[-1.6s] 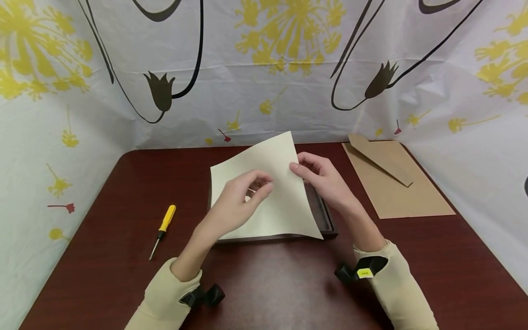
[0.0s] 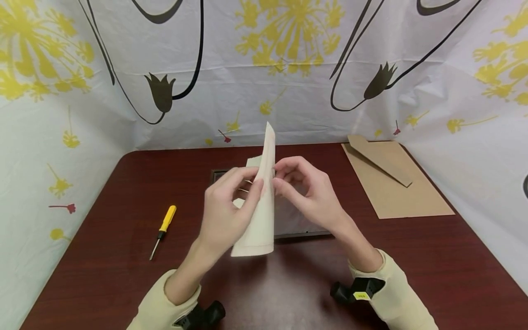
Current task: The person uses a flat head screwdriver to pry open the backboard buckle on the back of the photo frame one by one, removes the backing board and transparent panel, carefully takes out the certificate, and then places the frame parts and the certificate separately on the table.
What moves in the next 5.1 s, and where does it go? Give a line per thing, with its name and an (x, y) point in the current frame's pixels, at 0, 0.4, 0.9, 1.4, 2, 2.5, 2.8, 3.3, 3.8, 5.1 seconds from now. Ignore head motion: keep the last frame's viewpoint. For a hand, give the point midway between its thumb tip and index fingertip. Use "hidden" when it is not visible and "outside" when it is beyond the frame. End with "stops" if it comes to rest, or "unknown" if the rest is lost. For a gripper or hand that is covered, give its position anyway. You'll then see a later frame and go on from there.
cream certificate with pink border: (261, 192) (258, 172) (252, 157) (256, 147) (252, 152) (256, 168) (259, 174) (262, 173) (261, 170) (269, 181)
left hand: (269, 178) (250, 170) (222, 160) (206, 144) (197, 144) (209, 163) (215, 171) (219, 169) (221, 164) (225, 180)
right hand: (280, 177) (287, 166) (296, 161) (308, 162) (312, 161) (311, 166) (311, 168) (311, 168) (312, 165) (319, 176)

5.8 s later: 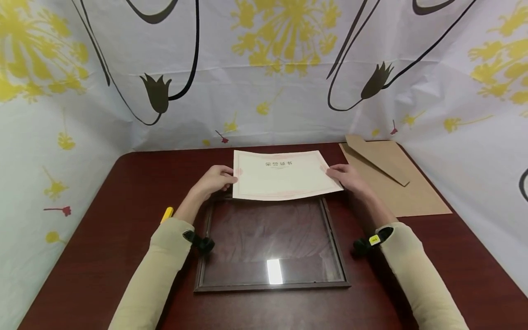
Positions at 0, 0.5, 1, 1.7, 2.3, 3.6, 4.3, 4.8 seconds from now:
cream certificate with pink border: (283, 175) (295, 171) (302, 168) stops
left hand: (240, 176) (254, 171) (260, 173) (264, 178) (265, 177) (228, 180) (216, 199) (215, 200)
right hand: (332, 171) (344, 175) (350, 173) (354, 175) (354, 170) (328, 179) (321, 194) (321, 193)

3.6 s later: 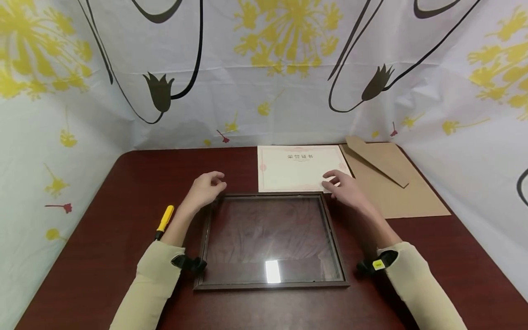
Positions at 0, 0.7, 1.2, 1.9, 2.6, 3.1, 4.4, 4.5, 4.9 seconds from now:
left hand: (229, 180) (217, 198) (217, 199) (216, 193) (215, 188) (217, 190) (216, 201) (217, 201) (219, 197)
right hand: (328, 180) (321, 194) (321, 194) (320, 190) (320, 190) stops

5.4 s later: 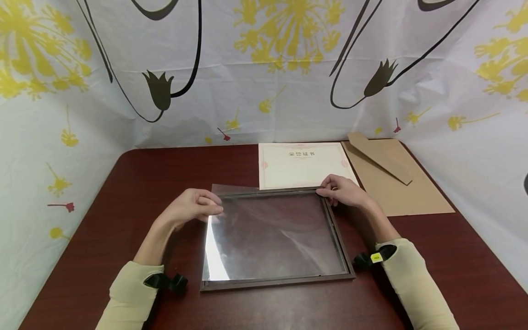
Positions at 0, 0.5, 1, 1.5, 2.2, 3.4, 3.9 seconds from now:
transparent plastic panel: (269, 233) (261, 227) (252, 215) (236, 186) (214, 158) (198, 164) (197, 171)
left hand: (225, 206) (217, 200) (206, 189) (185, 168) (163, 143) (153, 141) (163, 155)

